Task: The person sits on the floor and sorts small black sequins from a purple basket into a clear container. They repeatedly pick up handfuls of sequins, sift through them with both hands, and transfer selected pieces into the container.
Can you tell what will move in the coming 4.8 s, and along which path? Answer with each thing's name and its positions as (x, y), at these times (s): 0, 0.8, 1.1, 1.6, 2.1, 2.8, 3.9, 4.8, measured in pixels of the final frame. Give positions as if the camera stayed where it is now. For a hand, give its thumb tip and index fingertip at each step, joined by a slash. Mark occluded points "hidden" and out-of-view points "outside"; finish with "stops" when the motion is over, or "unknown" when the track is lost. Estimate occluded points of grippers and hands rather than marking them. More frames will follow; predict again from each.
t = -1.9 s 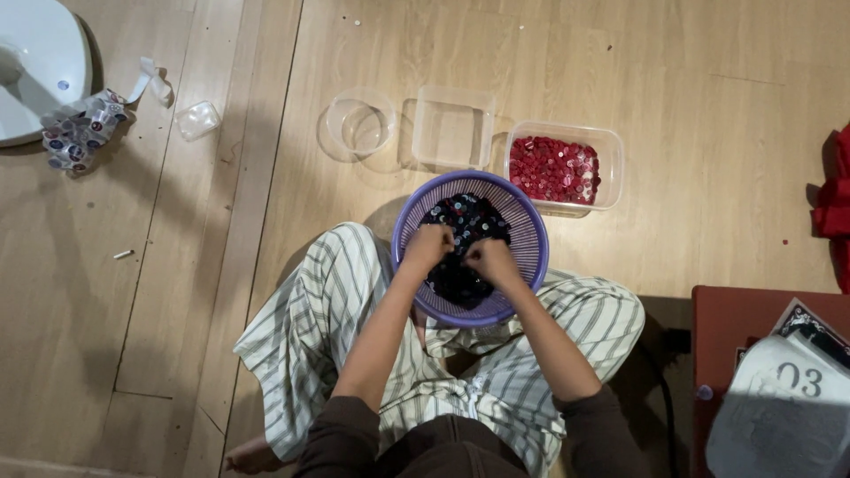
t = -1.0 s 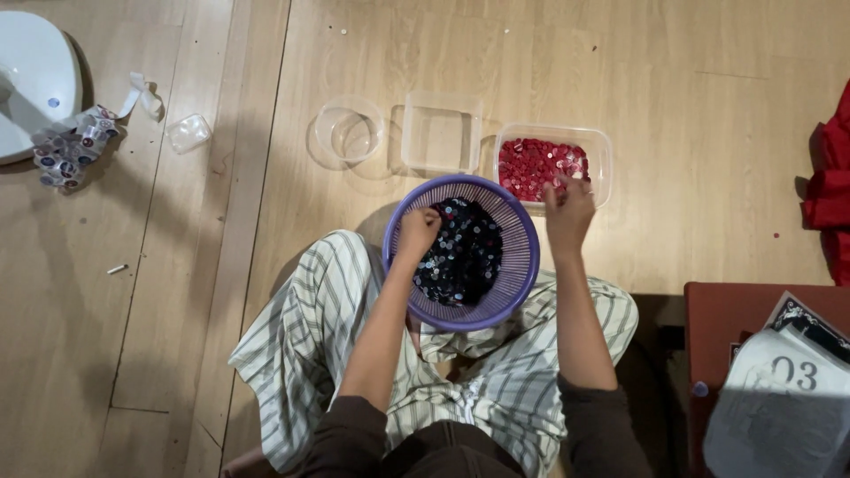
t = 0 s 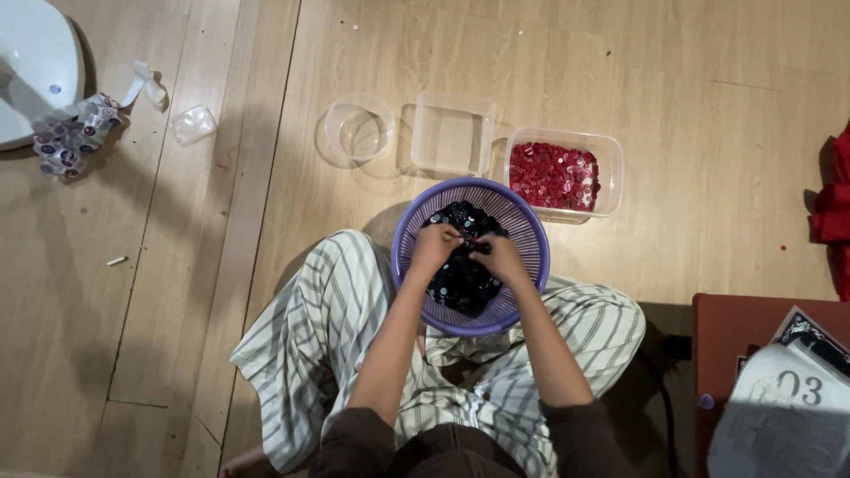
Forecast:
left hand: (461, 240)/(459, 235) (471, 244)/(471, 237) (466, 241)/(466, 233) (449, 238)/(451, 237) (447, 245)/(453, 247) (453, 251)/(456, 246) (477, 229)/(476, 222) (501, 190)/(500, 174)
right hand: (474, 255)/(477, 240) (493, 243)/(489, 235) (471, 248)/(475, 234) (487, 237)/(488, 229) (546, 185)/(549, 176) (472, 249)/(468, 244) (493, 231)/(489, 223) (488, 238)/(485, 232)

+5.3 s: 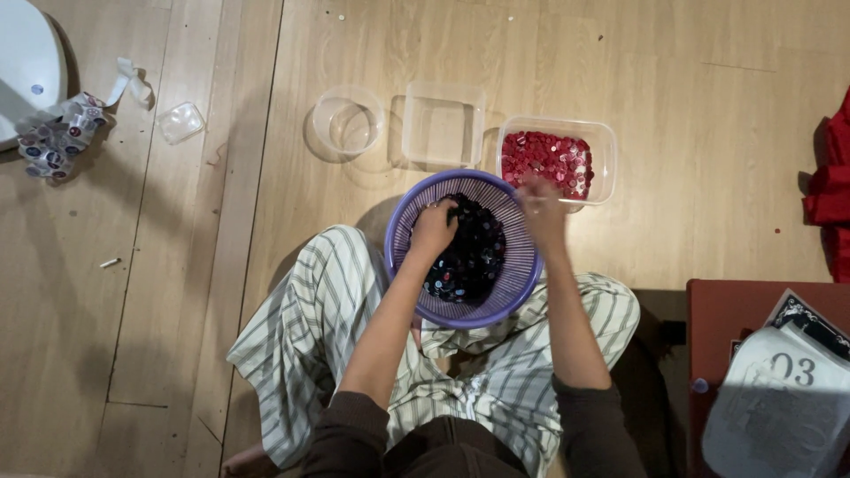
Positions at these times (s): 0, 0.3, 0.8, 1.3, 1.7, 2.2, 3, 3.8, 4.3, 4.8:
left hand: (454, 218)/(455, 206) (449, 257)/(451, 223) (450, 302)/(444, 258) (454, 208)/(436, 195) (443, 214)/(445, 202) (447, 289)/(446, 275) (443, 224)/(438, 205) (446, 220)/(449, 212) (462, 223)/(465, 216) (474, 215)/(475, 205)
right hand: (514, 191)/(521, 182) (466, 266)/(468, 236) (451, 300)/(454, 266) (468, 223)/(472, 214) (478, 220)/(477, 208) (463, 290)/(455, 277) (478, 234)/(480, 216) (475, 236)/(478, 219) (476, 228)/(475, 218) (478, 216)/(479, 203)

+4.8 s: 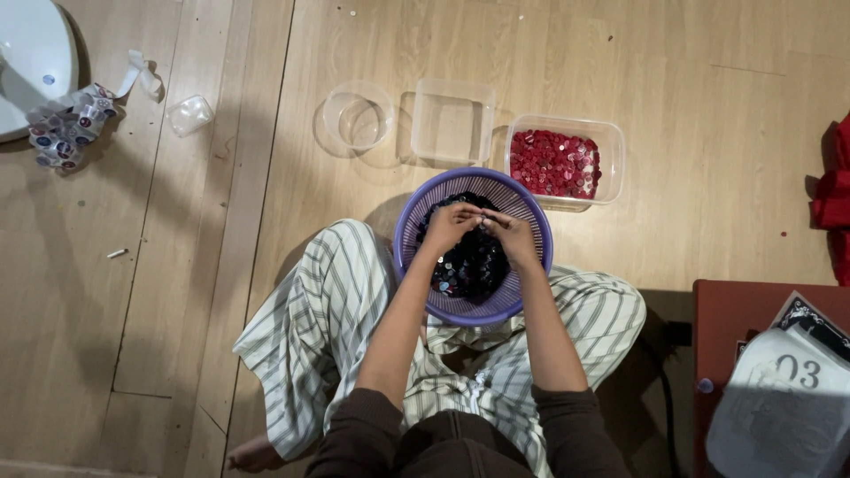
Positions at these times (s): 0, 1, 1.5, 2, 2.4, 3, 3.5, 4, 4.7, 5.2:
left hand: (480, 219)/(481, 209) (482, 219)/(481, 207) (472, 215)/(469, 205) (461, 214)/(466, 206) (462, 214)/(465, 206) (456, 226)/(457, 217) (461, 229)/(459, 225) (512, 198)/(503, 194) (453, 236)/(457, 230) (455, 232)/(456, 230)
right hand: (484, 220)/(484, 207) (487, 213)/(488, 203) (488, 216)/(484, 207) (497, 211)/(494, 201) (533, 187)/(541, 175) (471, 236)/(468, 224) (475, 232)/(472, 223) (562, 177)/(571, 160) (477, 237)/(472, 228) (479, 239)/(481, 222)

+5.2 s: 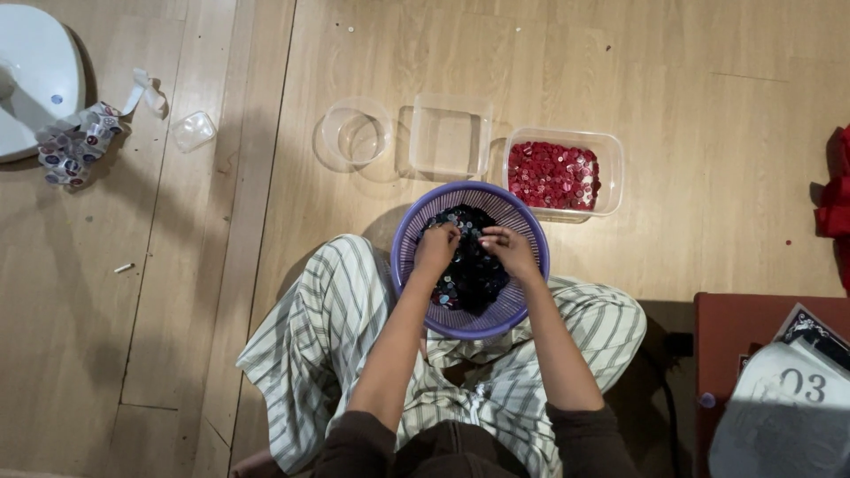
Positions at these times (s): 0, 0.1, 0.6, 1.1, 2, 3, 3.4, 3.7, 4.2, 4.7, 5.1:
left hand: (457, 237)/(458, 235) (459, 239)/(460, 236) (522, 211)/(521, 211) (454, 225)/(456, 222) (433, 265)/(430, 262) (451, 250)/(452, 247) (447, 239)/(447, 236) (511, 199)/(508, 178) (442, 249)/(442, 255) (461, 266)/(465, 265) (466, 248)/(468, 239)
right hand: (481, 244)/(483, 227) (482, 242)/(486, 226) (488, 250)/(488, 248) (558, 195)/(567, 179) (486, 276)/(488, 270) (474, 247)/(474, 248) (461, 233)/(459, 224) (470, 236)/(471, 239) (529, 202)/(530, 198) (516, 211)/(518, 199) (475, 240)/(472, 232)

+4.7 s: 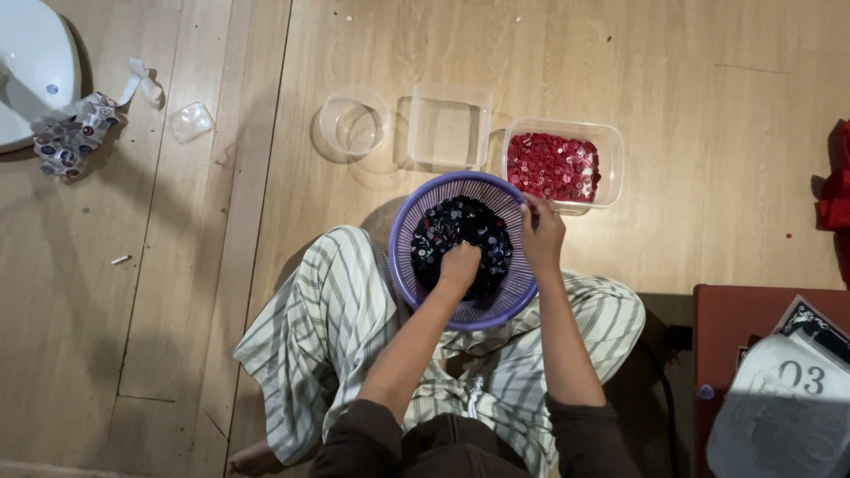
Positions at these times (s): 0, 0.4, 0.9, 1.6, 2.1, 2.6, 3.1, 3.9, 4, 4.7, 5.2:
left hand: (465, 262)/(469, 261) (471, 243)/(473, 234) (470, 244)/(472, 232) (532, 193)/(530, 183) (440, 184)/(442, 180) (435, 199)/(438, 197) (428, 223)/(432, 229) (444, 274)/(440, 265) (451, 268)/(447, 261) (462, 240)/(460, 230) (444, 234)/(443, 227)
right hand: (522, 206)/(524, 194) (480, 235)/(478, 226) (474, 237)/(475, 226) (485, 236)/(484, 225) (453, 237)/(450, 229) (430, 229)/(432, 224) (453, 234)/(447, 231) (469, 241)/(467, 234) (471, 238)/(473, 227) (480, 231)/(477, 224) (488, 228)/(481, 221)

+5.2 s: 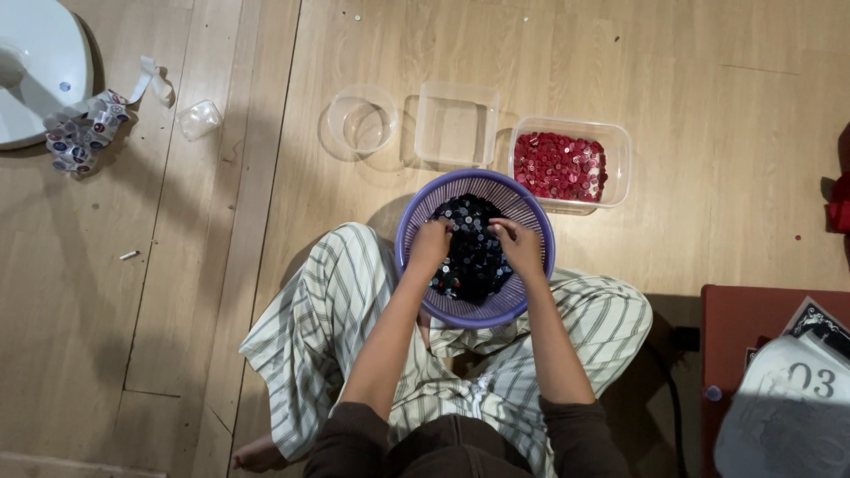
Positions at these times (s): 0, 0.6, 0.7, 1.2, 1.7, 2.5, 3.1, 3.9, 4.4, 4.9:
left hand: (452, 234)/(450, 227) (442, 244)/(443, 243) (442, 245)/(442, 244) (450, 233)/(448, 230) (458, 228)/(456, 225) (461, 229)/(459, 222) (483, 213)/(479, 207) (448, 221)/(449, 220) (440, 232)/(440, 232) (451, 239)/(450, 238)
right hand: (496, 228)/(489, 221) (566, 178)/(579, 160) (550, 184)/(559, 163) (453, 255)/(449, 249) (463, 247)/(463, 247) (479, 241)/(477, 227) (478, 233)/(479, 215) (572, 187)/(579, 172) (466, 246)/(464, 243) (469, 244)/(468, 242)

